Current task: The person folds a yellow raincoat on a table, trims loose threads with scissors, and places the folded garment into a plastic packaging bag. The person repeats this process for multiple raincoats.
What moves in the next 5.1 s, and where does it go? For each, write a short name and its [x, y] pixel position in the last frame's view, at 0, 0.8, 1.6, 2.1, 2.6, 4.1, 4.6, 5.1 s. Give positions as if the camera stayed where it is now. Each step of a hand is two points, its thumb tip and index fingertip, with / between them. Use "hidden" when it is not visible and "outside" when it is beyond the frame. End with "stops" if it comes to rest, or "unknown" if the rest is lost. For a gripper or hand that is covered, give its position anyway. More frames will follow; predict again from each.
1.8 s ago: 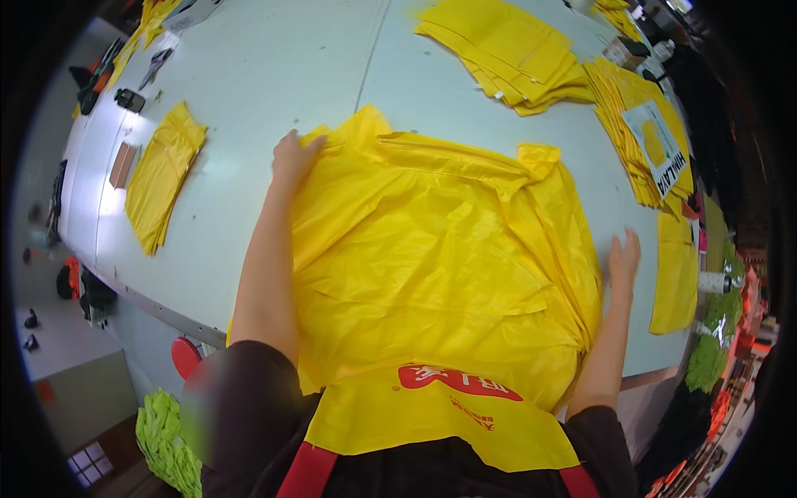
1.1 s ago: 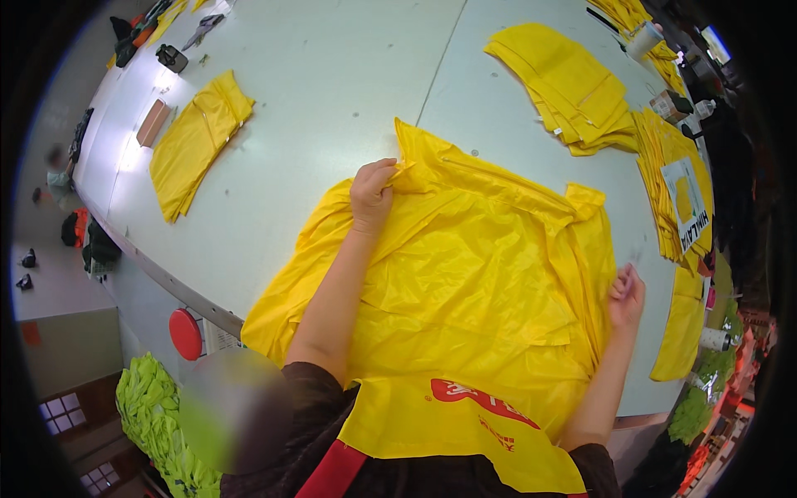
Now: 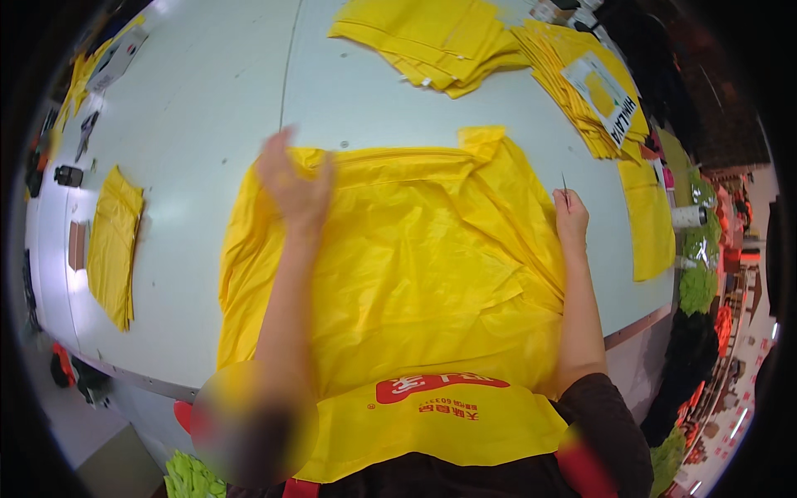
yellow raincoat: [405, 268] [436, 270] [408, 279] [444, 395] [429, 278] [329, 276] [308, 269] [291, 246]
small thread snips: [565, 190] [530, 197] [570, 277] [647, 364] hidden [630, 249] [251, 238] [299, 194]
left hand: [333, 158]/[309, 135] [417, 147]/[427, 134] [243, 332]/[215, 312] [267, 472]/[240, 443] unknown
right hand: [552, 189]/[554, 191] [521, 203]/[525, 205] [549, 288]/[563, 275] [618, 389]/[629, 351] unknown

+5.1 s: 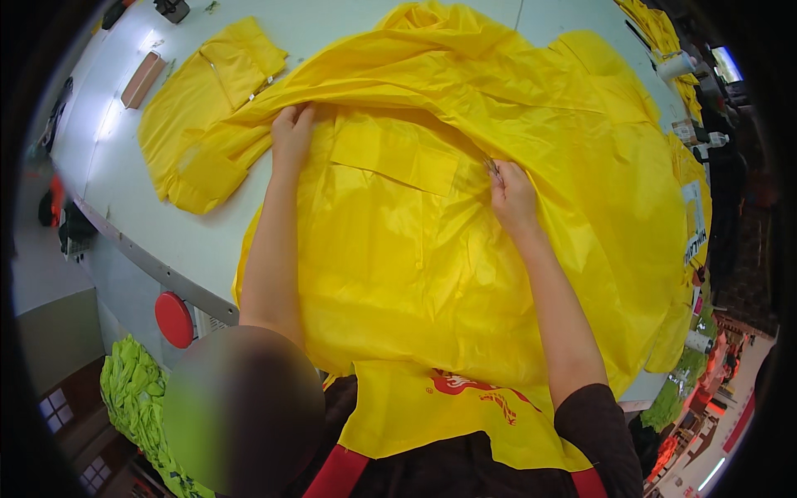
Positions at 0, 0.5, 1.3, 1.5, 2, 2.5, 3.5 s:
yellow raincoat: [461, 212] [438, 206] [440, 209] [446, 209] [444, 212] [478, 233] [506, 258]
small thread snips: [496, 172] [435, 192] [463, 122] [464, 124] [473, 288] [565, 345] [545, 394]
left hand: [311, 105]/[311, 105] [311, 147]/[301, 153] [345, 137]/[337, 136] [340, 135]/[332, 138] [198, 194]/[174, 212] [402, 358]/[393, 327] [491, 407]/[490, 402]
right hand: [493, 178]/[490, 163] [441, 189]/[443, 179] [450, 134]/[458, 146] [451, 134]/[461, 151] [460, 291]/[465, 295] [534, 339]/[531, 318] [521, 407]/[519, 399]

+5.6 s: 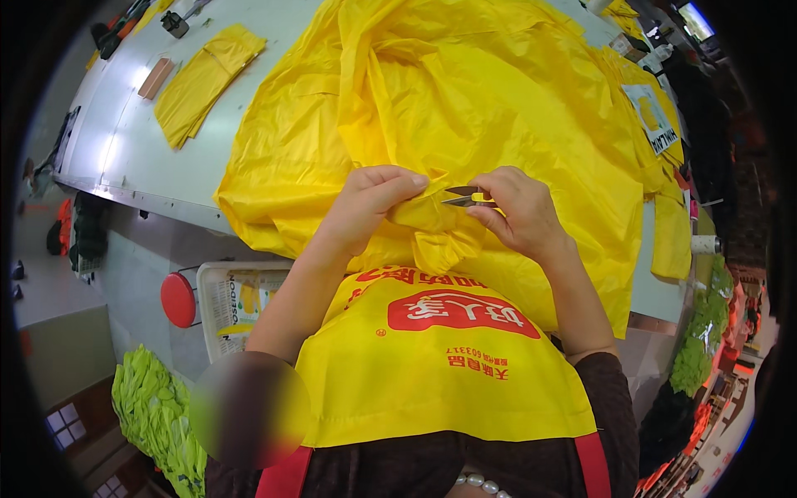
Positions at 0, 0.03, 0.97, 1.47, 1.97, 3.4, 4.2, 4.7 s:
yellow raincoat: [436, 124] [437, 125] [434, 128] [437, 124] [436, 135] [417, 152] [431, 149] [405, 154]
small thread snips: [472, 197] [471, 197] [451, 195] [473, 152] [412, 178] hidden [578, 243] [577, 233]
left hand: [419, 180]/[426, 188] [419, 180]/[427, 188] [420, 179]/[427, 189] [398, 192]/[406, 180] [373, 147]/[370, 143] [144, 186]/[141, 189] [493, 140]/[480, 143] [332, 179]/[322, 164]
right hand: [469, 212]/[480, 187] [468, 212]/[478, 188] [457, 208]/[467, 186] [440, 165]/[448, 165] [390, 201]/[393, 195] [457, 227]/[460, 217] [578, 251]/[588, 241] [547, 295]/[548, 297]

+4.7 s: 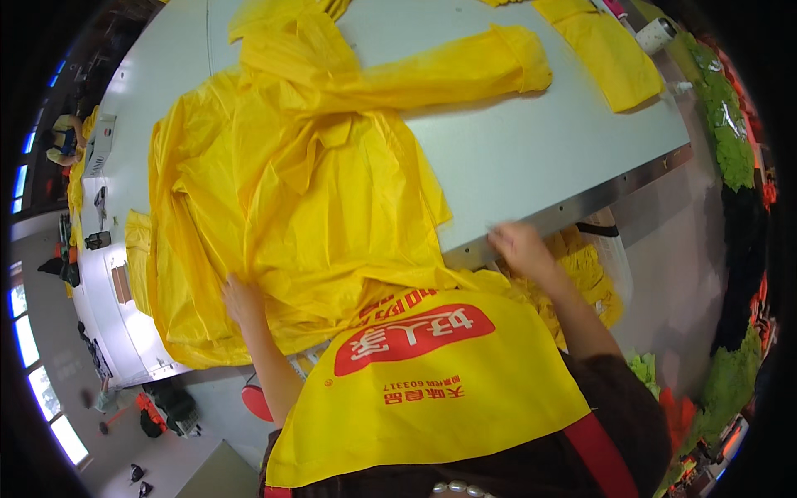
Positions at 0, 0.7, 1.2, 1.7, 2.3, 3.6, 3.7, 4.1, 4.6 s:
yellow raincoat: [299, 199] [308, 215] [298, 214] [288, 214] [297, 215] [197, 247] [197, 252] [217, 246] [221, 248]
small thread snips: [482, 148] [447, 144] [409, 139] [427, 207] [423, 204] [361, 152] [348, 207] [365, 256] [336, 265]
left hand: [247, 284]/[235, 279] [441, 218]/[421, 207] [404, 214]/[401, 204] [403, 216]/[395, 193] [417, 216]/[411, 195] [292, 234]/[305, 223] [311, 258]/[326, 241] [275, 272]/[285, 252] [316, 301]/[311, 290]
right hand: [491, 239]/[497, 237] [429, 159]/[441, 163] [397, 155]/[394, 164] [428, 222]/[432, 200] [433, 214]/[445, 202] [352, 186]/[346, 181] [340, 225]/[340, 217] [359, 277]/[364, 268] [328, 297]/[330, 284]

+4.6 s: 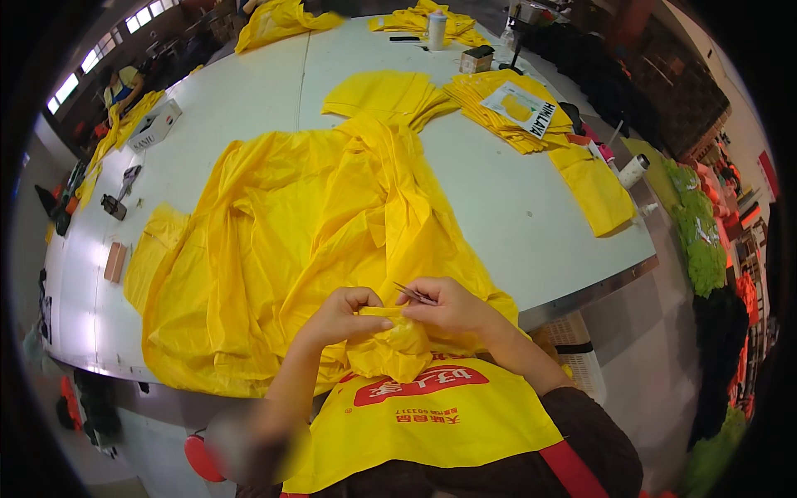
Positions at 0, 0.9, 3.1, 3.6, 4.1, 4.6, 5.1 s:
yellow raincoat: [318, 255] [314, 272] [324, 262] [322, 273] [311, 256] [325, 262] [320, 267]
small thread snips: [417, 295] [425, 293] [482, 258] [505, 319] [430, 218] [429, 224] [436, 255]
left hand: [386, 325]/[380, 317] [403, 325]/[408, 305] [214, 293]/[208, 285] [315, 337]/[306, 336] [374, 273]/[358, 244] [376, 291]/[364, 258] [344, 294]/[345, 272]
right hand: [405, 318]/[403, 312] [410, 308]/[413, 295] [465, 263]/[479, 265] [495, 320]/[508, 317] [432, 220]/[441, 221] [434, 221]/[434, 222] [438, 261]/[432, 251]

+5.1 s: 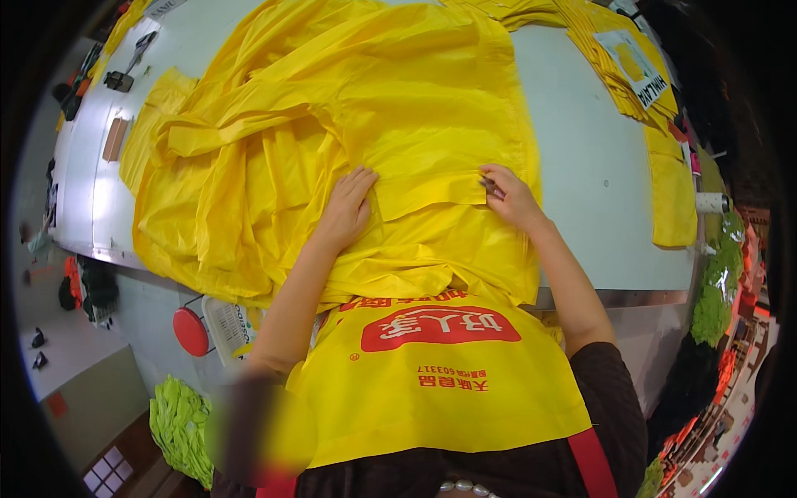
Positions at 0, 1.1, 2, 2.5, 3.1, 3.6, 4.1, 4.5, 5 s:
yellow raincoat: [342, 162] [348, 140] [359, 119] [357, 110] [376, 106] [389, 93] stops
small thread snips: [491, 187] [491, 165] [519, 155] [524, 9] [522, 9] [519, 12] [514, 11] [509, 8] [506, 11]
left hand: [365, 201]/[373, 175] [459, 175]/[458, 163] [483, 184]/[478, 183] [509, 185]/[505, 183] [495, 191]/[507, 183] [494, 184]/[510, 170] [493, 179]/[511, 165] stops
right hand: [491, 194]/[487, 180] [486, 173]/[494, 179] [506, 153]/[509, 158] [516, 13]/[522, 12] [512, 9]/[512, 12] [506, 10]/[508, 12] stops

